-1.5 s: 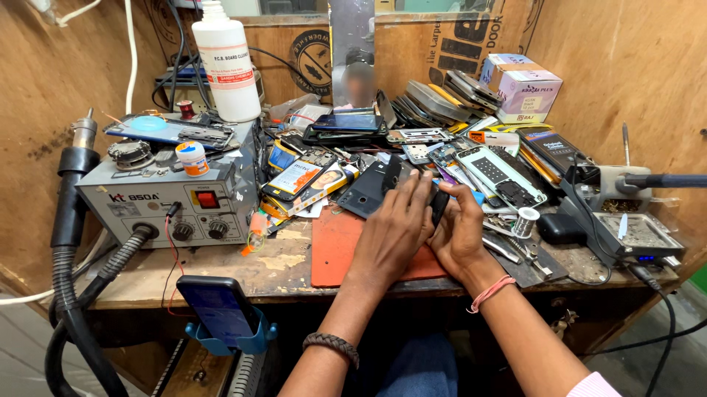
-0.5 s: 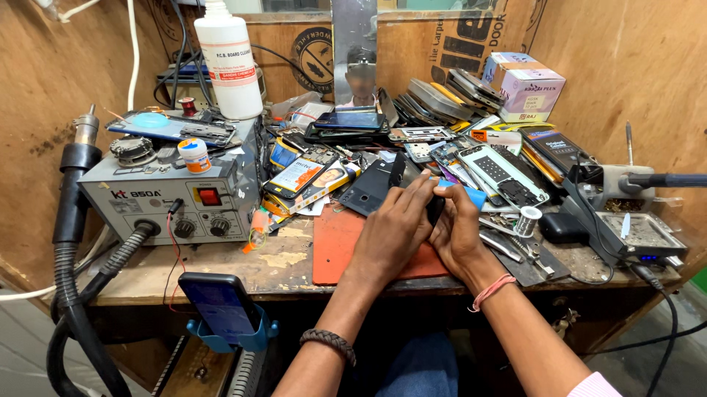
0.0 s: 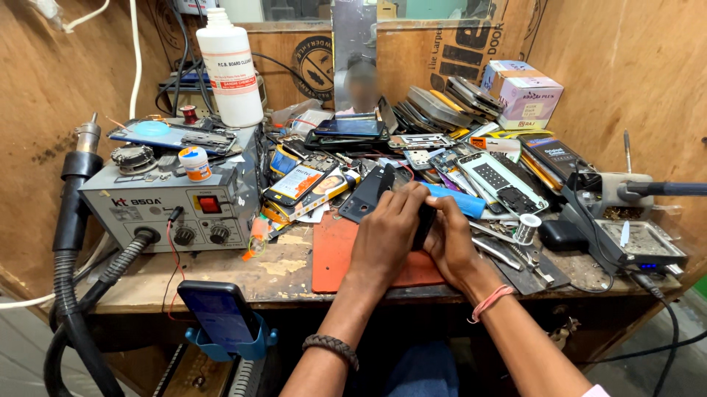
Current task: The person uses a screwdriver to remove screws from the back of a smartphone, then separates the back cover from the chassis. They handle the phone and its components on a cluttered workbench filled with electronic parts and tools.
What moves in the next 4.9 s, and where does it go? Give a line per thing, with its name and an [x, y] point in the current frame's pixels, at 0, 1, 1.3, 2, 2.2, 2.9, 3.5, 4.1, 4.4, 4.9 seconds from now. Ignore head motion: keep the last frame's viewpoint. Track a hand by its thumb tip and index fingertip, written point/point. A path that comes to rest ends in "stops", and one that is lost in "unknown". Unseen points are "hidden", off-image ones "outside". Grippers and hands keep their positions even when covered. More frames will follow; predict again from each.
dark smartphone with exposed silver battery: [422, 218] [425, 212] [422, 208] [420, 194] [430, 201] [427, 203] [426, 204] [432, 205] [433, 206] [427, 205]
left hand: [414, 214]/[423, 188] [423, 212]/[413, 191] [426, 213]/[414, 193] [427, 217]/[424, 194] [438, 229]/[436, 211] [430, 224]/[430, 210] [426, 218]/[426, 209] [443, 227]/[435, 212] [452, 239]/[442, 214] [427, 236]/[441, 220]
right hand: [433, 196]/[409, 204] [440, 198]/[412, 199] [442, 200]/[414, 198] [447, 186]/[416, 186] [447, 180]/[416, 186] [445, 182]/[408, 192] [445, 184]/[409, 195] [455, 186]/[424, 189] [458, 185]/[420, 194] [446, 191]/[419, 195]

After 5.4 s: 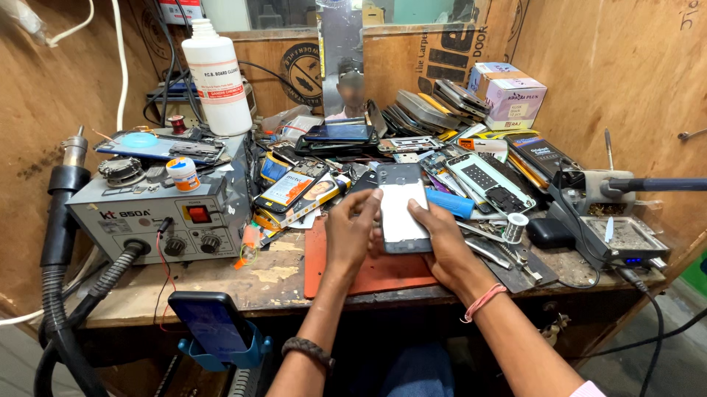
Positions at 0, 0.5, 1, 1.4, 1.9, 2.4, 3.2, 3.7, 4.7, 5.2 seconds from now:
dark smartphone with exposed silver battery: [403, 208] [412, 203] [420, 201] [419, 197] [403, 207] [392, 220] [398, 252] stops
black screwdriver with cream ends: hidden hidden hidden hidden hidden hidden [383, 224] [394, 188] [416, 209] [403, 230]
left hand: [379, 197]/[376, 197] [378, 211]/[377, 188] [394, 224]/[396, 197] [400, 210]/[397, 198] [395, 206]/[395, 220] [344, 186]/[361, 186] [360, 236]/[361, 217] [365, 275]/[352, 213] [371, 271]/[355, 236] [369, 273]/[366, 241]
right hand: [411, 203]/[395, 204] [424, 198]/[409, 194] [434, 192]/[420, 186] [431, 193]/[412, 192] [414, 198]/[400, 200] [399, 213]/[402, 202] [398, 227]/[392, 220] [392, 189]/[406, 162] [430, 180]/[436, 155] [417, 218]/[428, 212]

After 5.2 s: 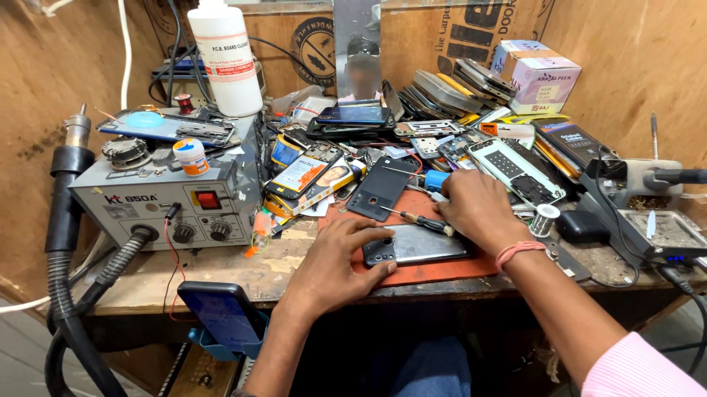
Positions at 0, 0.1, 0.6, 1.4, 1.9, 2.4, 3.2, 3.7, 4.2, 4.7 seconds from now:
slim silver precision screwdriver: [439, 197] [438, 199] [414, 203] [413, 181] [403, 201] [387, 199] [383, 204] [377, 210] [373, 210] [371, 210]
left hand: [390, 268]/[386, 234] [389, 268]/[386, 234] [389, 268]/[381, 233] [392, 268]/[363, 214] [393, 270]/[360, 212] [394, 268]/[365, 213] [394, 269]/[370, 217] [391, 266]/[370, 224] stops
right hand: [439, 210]/[451, 203] [437, 208]/[453, 201] [410, 221]/[428, 212] [408, 183]/[407, 179] [404, 185]/[418, 174] [376, 215]/[389, 170] [368, 218]/[379, 170] [360, 222]/[373, 174] [358, 220]/[366, 174] [357, 222]/[363, 176]

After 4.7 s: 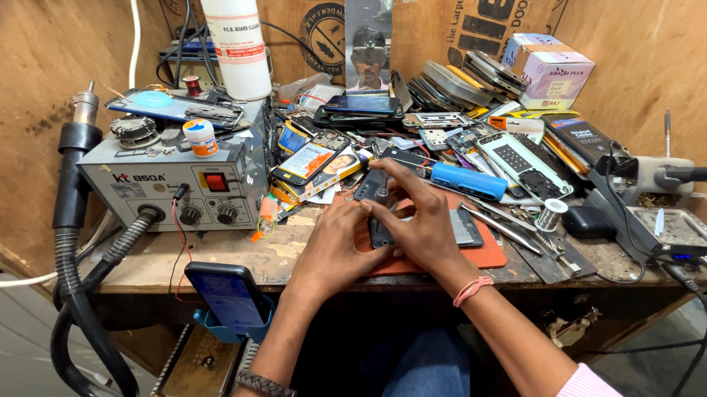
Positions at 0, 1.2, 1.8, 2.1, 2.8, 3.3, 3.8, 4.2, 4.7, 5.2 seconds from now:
right hand: [365, 207]/[373, 161] [379, 207]/[378, 158] [380, 201]/[384, 154] [383, 201]/[386, 154] [393, 209]/[387, 153] [386, 205]/[389, 155] [381, 208]/[388, 156] [387, 203]/[392, 155] [397, 204]/[393, 153] [387, 203]/[391, 153]

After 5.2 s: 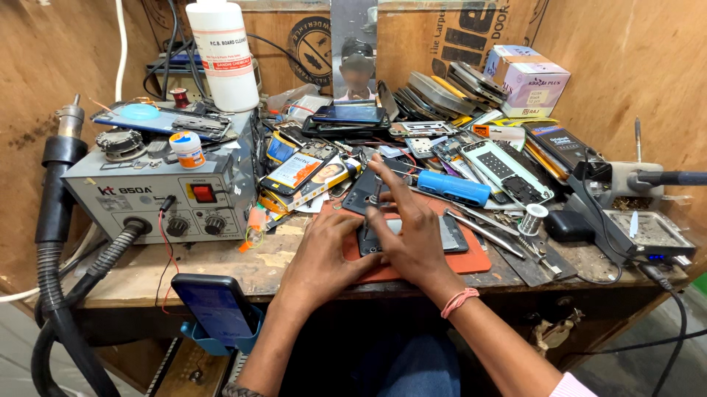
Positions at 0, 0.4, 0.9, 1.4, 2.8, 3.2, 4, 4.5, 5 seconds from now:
left hand: [382, 259]/[362, 221] [383, 262]/[360, 201] [379, 259]/[362, 208] [378, 259]/[359, 208] [378, 258]/[361, 210] [380, 259]/[364, 211] [382, 259]/[365, 212] [381, 259]/[366, 213] [380, 258]/[360, 207]

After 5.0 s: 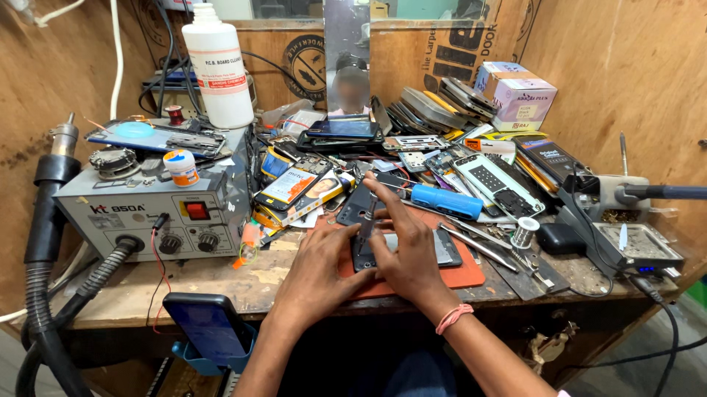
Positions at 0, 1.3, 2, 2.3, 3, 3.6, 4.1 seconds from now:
left hand: [376, 274]/[356, 223] [376, 273]/[360, 226] [377, 275]/[356, 225] [376, 275]/[357, 226] [378, 275]/[355, 226] [375, 277]/[354, 227] [355, 242]/[350, 219]
right hand: [375, 233]/[369, 179] [364, 231]/[369, 180] [370, 233]/[369, 177] [367, 229]/[369, 178] [377, 230]/[370, 175] [374, 224]/[370, 175] [365, 221]/[379, 175]

